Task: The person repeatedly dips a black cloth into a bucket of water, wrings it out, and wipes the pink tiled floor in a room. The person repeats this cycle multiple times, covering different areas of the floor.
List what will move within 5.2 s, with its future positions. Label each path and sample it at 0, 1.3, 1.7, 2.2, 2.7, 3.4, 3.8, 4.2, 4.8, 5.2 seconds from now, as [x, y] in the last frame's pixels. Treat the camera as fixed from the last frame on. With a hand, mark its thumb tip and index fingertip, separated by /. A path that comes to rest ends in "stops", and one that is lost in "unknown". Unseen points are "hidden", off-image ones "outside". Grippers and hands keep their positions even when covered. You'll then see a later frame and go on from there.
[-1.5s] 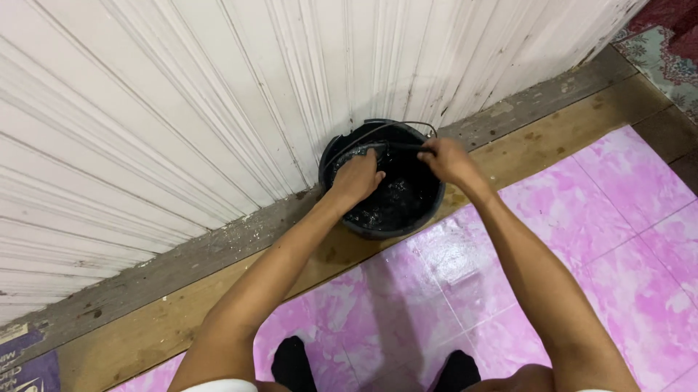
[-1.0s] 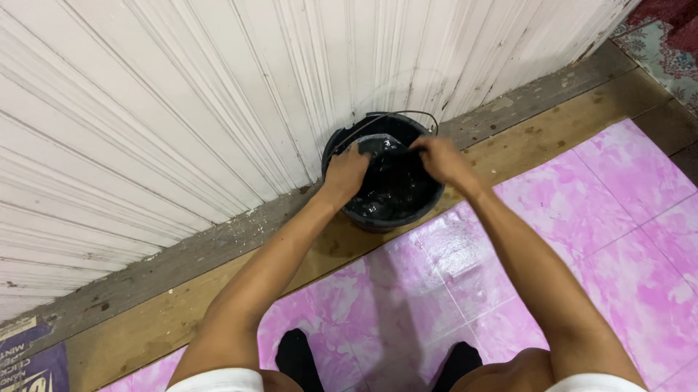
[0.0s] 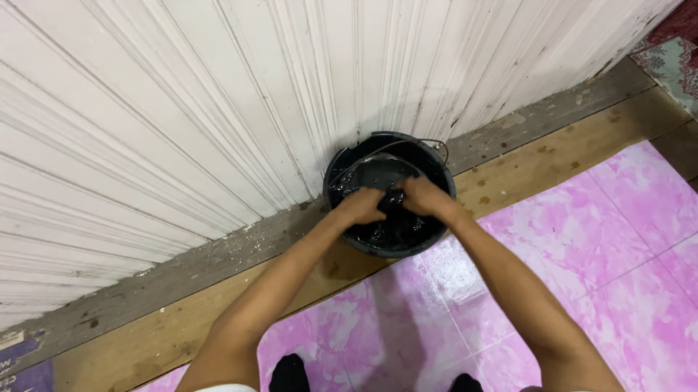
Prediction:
black cloth: [393, 203] [380, 183] [378, 175] [392, 177] [395, 199] [387, 184] [406, 182] [393, 178] [388, 174] [403, 186]
left hand: [387, 218]/[383, 205] [372, 178]/[384, 162] [365, 168]/[368, 171] [383, 164]/[388, 160] [388, 188]/[403, 180] [371, 185]/[380, 170] [392, 184]/[413, 169] [382, 169]/[384, 170] [372, 173]/[383, 158] [394, 182]/[403, 172]
right hand: [402, 200]/[402, 197] [374, 205]/[376, 184] [386, 172]/[390, 174] [394, 194]/[395, 193] [381, 227]/[394, 204] [399, 185]/[395, 172] [401, 206]/[407, 208] [385, 188]/[406, 189] [395, 182]/[404, 179] [391, 209]/[415, 209]

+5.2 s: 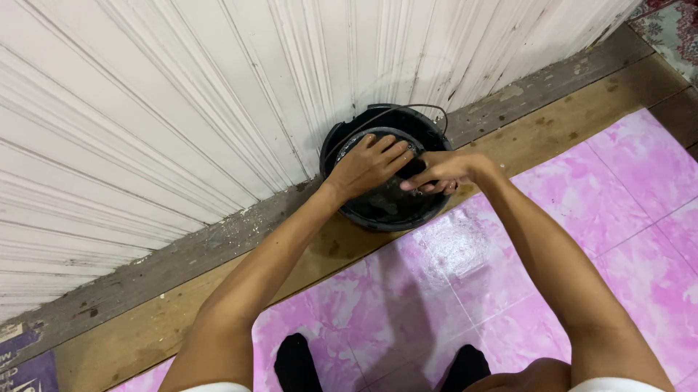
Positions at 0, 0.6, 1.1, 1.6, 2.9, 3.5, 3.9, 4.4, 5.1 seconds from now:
black cloth: [411, 166] [391, 158] [388, 157] [387, 164] hidden hidden hidden hidden hidden
left hand: [402, 161]/[411, 151] [375, 161]/[377, 162] [372, 158]/[373, 162] [372, 167]/[372, 168] unknown
right hand: [399, 190]/[424, 189] [397, 164]/[407, 164] [400, 156]/[407, 160] [401, 166]/[404, 164] unknown

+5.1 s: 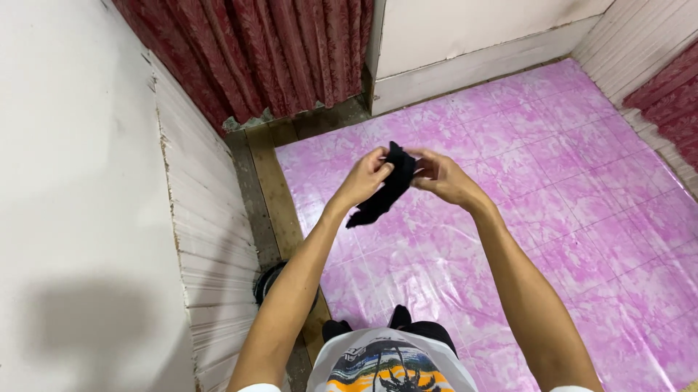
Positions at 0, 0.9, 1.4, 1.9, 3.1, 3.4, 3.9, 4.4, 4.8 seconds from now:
black cloth: [388, 187] [424, 177] [433, 177] [446, 167] [445, 195] [451, 189] [443, 203] [408, 186] [411, 195]
left hand: [394, 165]/[399, 152] [414, 149]/[423, 143] [439, 183]/[435, 167] [434, 189]/[423, 173] [425, 162]/[424, 155] [423, 167]/[428, 157] [432, 164]/[435, 160] [403, 154]/[405, 152] [405, 169]/[406, 169]
right hand: [411, 186]/[401, 147] [450, 168]/[468, 139] [461, 147]/[463, 144] [449, 151]/[451, 138] [497, 209]/[497, 202] [499, 212]/[497, 204] [492, 232]/[494, 223] [424, 212]/[429, 208] [420, 214]/[424, 212]

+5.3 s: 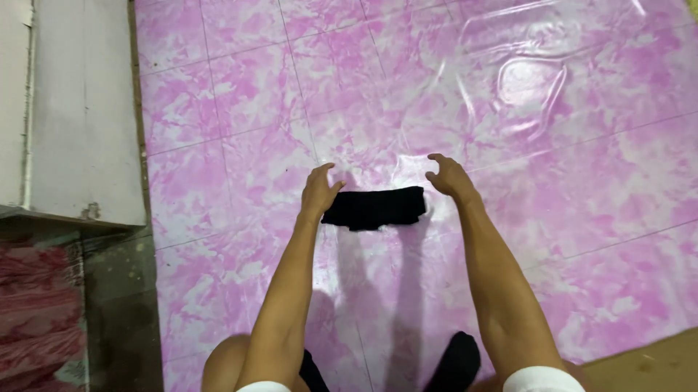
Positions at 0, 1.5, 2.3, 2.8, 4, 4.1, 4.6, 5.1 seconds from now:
black cloth: [374, 208] [387, 192] [390, 113] [380, 173] [362, 172] [360, 158] [353, 128] [354, 186]
left hand: [343, 182]/[333, 166] [384, 205]/[381, 183] [391, 128]/[384, 110] [380, 187]/[372, 166] [363, 187]/[357, 165] [361, 173]/[354, 151] [354, 143]/[346, 124] [358, 204]/[348, 181]
right hand: [427, 173]/[429, 157] [390, 203]/[401, 182] [393, 124]/[402, 106] [383, 185]/[392, 164] [366, 187]/[369, 165] [365, 173]/[367, 151] [356, 141]/[359, 122] [359, 200]/[361, 177]

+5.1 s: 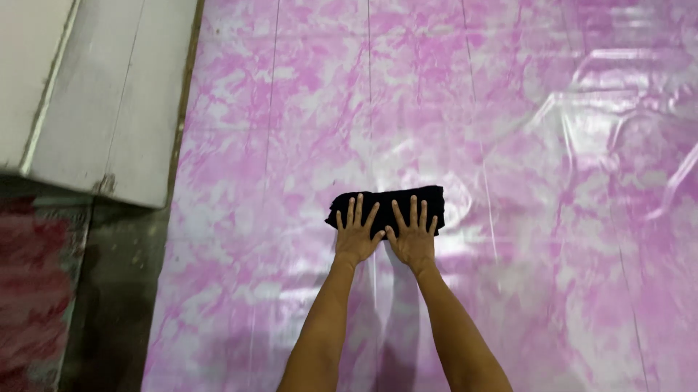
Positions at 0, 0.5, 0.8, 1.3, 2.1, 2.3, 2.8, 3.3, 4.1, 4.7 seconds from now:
black cloth: [386, 211] [379, 254] [382, 241] [403, 163] [398, 228] [400, 254] [401, 266] [429, 190] [432, 199] [408, 279]
left hand: [384, 230]/[378, 203] [377, 275]/[372, 247] [379, 255]/[375, 228] [400, 173]/[398, 151] [396, 243]/[391, 218] [396, 272]/[393, 245] [396, 284]/[399, 256] [425, 202]/[427, 179] [430, 216]/[429, 191] [401, 297]/[406, 269]
right hand: [386, 227]/[394, 203] [380, 271]/[386, 245] [381, 254]/[390, 228] [403, 171]/[412, 150] [397, 239]/[407, 217] [398, 267]/[409, 243] [400, 282]/[412, 255] [428, 199]/[440, 178] [433, 212]/[443, 191] [407, 295]/[415, 270]

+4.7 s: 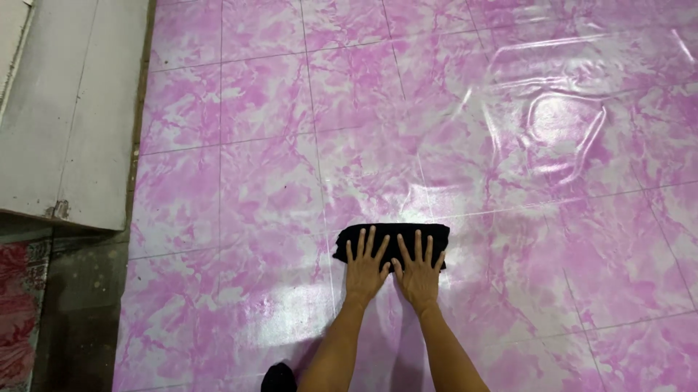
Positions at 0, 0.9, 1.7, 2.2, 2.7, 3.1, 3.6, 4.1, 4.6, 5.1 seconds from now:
black cloth: [393, 245] [402, 150] [396, 189] [377, 236] [372, 209] [373, 154] [368, 170] [359, 234] [351, 236] [345, 176]
left hand: [389, 262]/[389, 236] [397, 164]/[397, 141] [392, 207]/[390, 183] [370, 255]/[369, 228] [369, 226]/[364, 198] [371, 169]/[365, 144] [367, 185]/[362, 163] [359, 255]/[350, 229] [351, 250]/[343, 228] [341, 184]/[336, 166]
right hand: [394, 259]/[398, 235] [400, 157]/[405, 139] [395, 200]/[401, 178] [374, 250]/[381, 224] [370, 220]/[374, 197] [371, 164]/[376, 143] [366, 180]/[370, 159] [357, 248]/[360, 223] [351, 248]/[351, 223] [344, 184]/[347, 164]

